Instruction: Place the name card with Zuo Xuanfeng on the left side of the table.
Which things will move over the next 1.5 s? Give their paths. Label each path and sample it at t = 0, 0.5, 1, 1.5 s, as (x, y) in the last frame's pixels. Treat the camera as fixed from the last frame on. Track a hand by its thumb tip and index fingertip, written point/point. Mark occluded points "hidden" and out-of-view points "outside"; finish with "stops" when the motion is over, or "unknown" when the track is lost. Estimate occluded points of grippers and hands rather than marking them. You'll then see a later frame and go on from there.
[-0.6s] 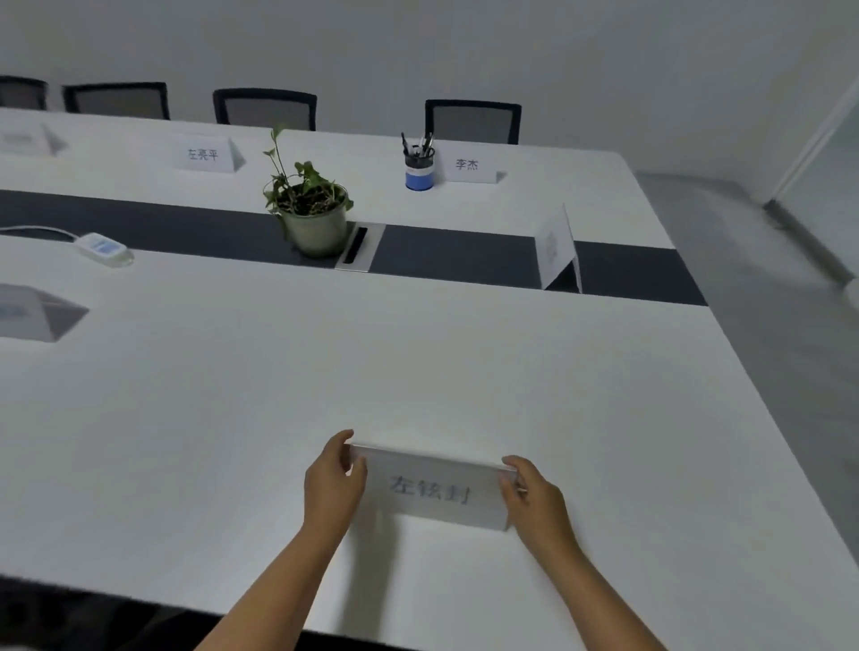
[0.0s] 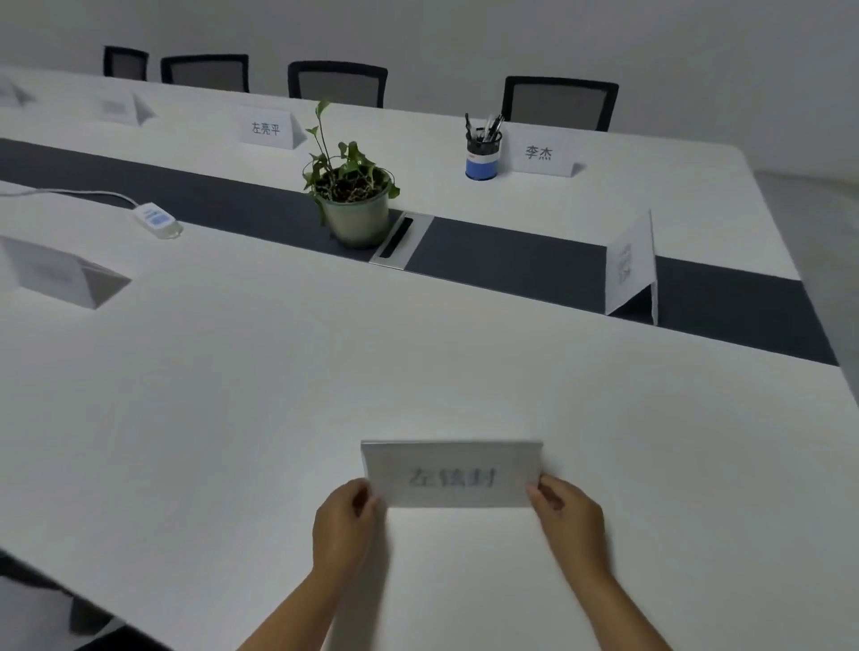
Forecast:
white name card reading 左铉封: (452, 474) (463, 392) (442, 408) (438, 406)
left hand: (373, 499)/(378, 503) (400, 403)/(391, 414) (379, 422)/(378, 423) (376, 420)/(373, 427)
right hand: (531, 485)/(532, 482) (517, 427)/(523, 444) (500, 438)/(514, 457) (499, 433)/(508, 444)

